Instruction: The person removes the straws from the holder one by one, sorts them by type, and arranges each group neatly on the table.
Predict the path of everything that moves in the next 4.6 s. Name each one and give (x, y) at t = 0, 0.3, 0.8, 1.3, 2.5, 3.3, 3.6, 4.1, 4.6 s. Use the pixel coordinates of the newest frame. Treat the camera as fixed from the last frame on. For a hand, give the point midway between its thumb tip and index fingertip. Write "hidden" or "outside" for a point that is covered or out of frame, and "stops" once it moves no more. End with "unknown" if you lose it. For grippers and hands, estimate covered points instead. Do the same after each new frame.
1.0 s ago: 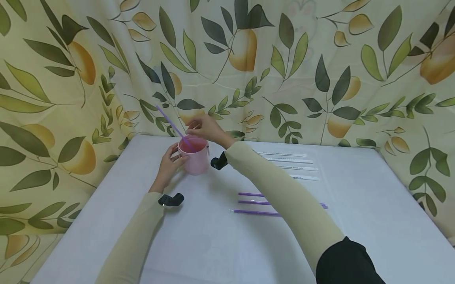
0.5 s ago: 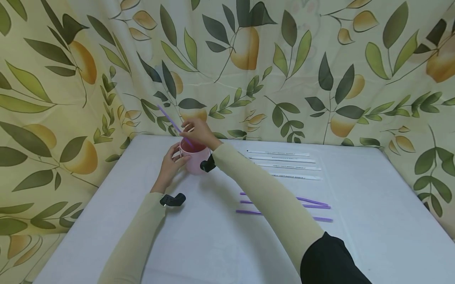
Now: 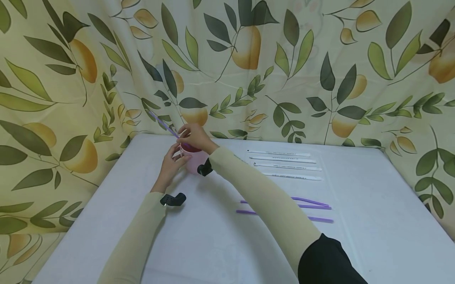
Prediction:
purple wrapped straw: (176, 135) (175, 137) (176, 130) (179, 111) (218, 135) (260, 171) (272, 180) (277, 186) (277, 189)
right hand: (186, 138) (183, 141) (184, 134) (188, 118) (224, 140) (264, 175) (274, 182) (278, 189) (278, 191)

